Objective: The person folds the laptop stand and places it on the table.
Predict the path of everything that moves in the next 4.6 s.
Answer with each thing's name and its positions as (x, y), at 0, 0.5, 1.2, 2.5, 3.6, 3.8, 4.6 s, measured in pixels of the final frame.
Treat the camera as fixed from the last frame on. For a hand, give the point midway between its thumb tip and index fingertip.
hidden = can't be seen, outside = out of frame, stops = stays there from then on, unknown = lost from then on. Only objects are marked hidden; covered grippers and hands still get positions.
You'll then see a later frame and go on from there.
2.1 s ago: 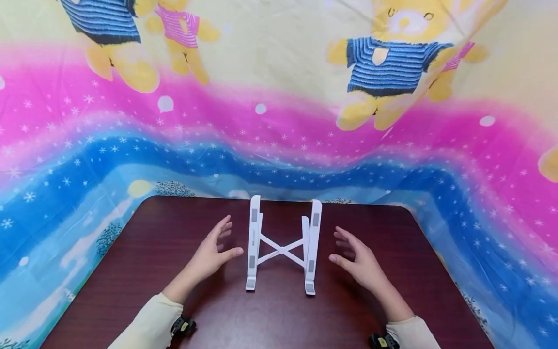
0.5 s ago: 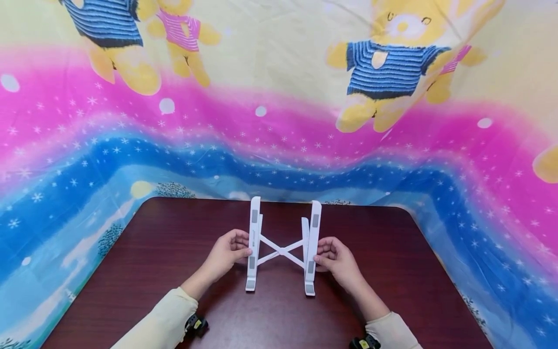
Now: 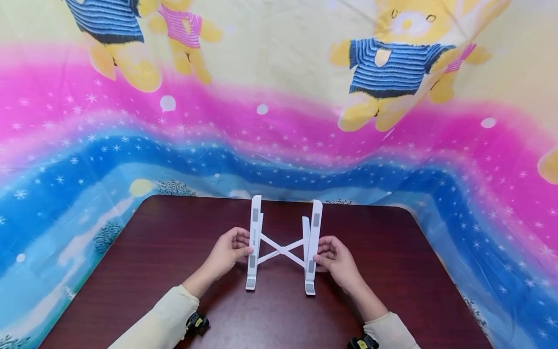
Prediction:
left hand: (255, 244) (255, 244) (263, 243) (266, 243) (267, 243) (270, 243) (278, 242)
right hand: (318, 252) (318, 251) (311, 249) (310, 248) (307, 247) (306, 247) (302, 246)

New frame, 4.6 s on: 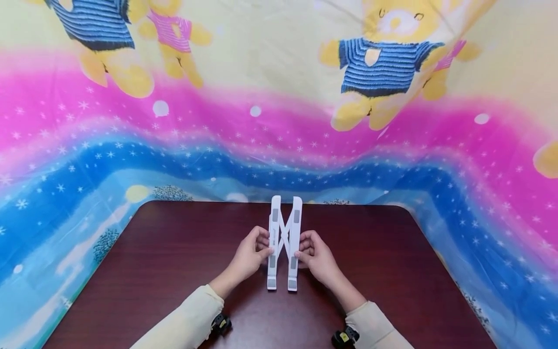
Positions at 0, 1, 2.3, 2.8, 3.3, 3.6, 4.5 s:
white folding laptop stand: (284, 241) (286, 242) (287, 242) (289, 242) (296, 244) (296, 244) (306, 246)
left hand: (274, 244) (281, 243) (281, 268) (280, 267) (282, 265) (288, 278) (284, 270)
right hand: (299, 248) (296, 247) (303, 203) (301, 204) (314, 208) (309, 208) (324, 218)

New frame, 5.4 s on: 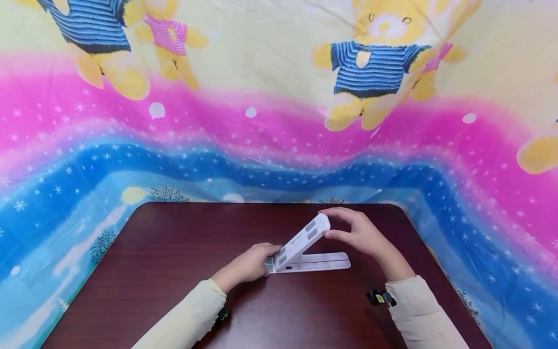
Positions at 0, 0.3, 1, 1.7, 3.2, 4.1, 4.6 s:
left hand: (279, 259) (296, 242) (333, 224) (333, 225) (319, 222) (313, 222) (308, 222)
right hand: (327, 224) (338, 235) (347, 262) (344, 268) (330, 283) (322, 284) (313, 278)

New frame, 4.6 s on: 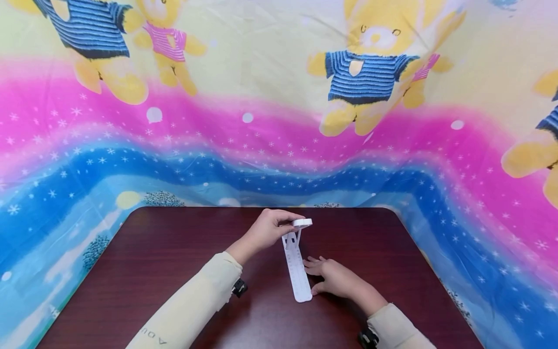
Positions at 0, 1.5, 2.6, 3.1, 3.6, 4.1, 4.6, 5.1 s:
left hand: (304, 224) (278, 235) (283, 250) (282, 251) (282, 246) (283, 241) (283, 229) (286, 228)
right hand: (309, 281) (300, 250) (292, 250) (293, 251) (291, 246) (292, 241) (293, 229) (292, 229)

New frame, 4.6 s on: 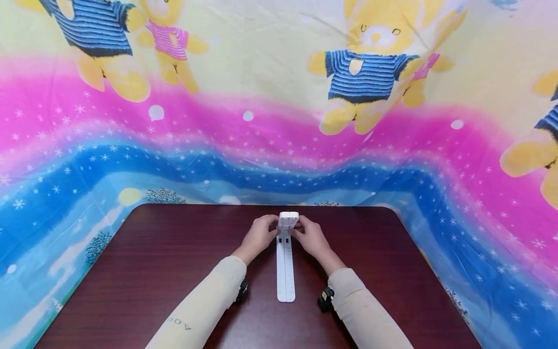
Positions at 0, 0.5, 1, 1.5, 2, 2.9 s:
white folding laptop stand: (285, 247) (285, 247) (285, 251) (286, 254) (286, 259) (285, 260)
left hand: (283, 227) (286, 226) (285, 233) (285, 244) (285, 254) (284, 258)
right hand: (292, 227) (292, 226) (294, 233) (293, 244) (293, 252) (292, 256)

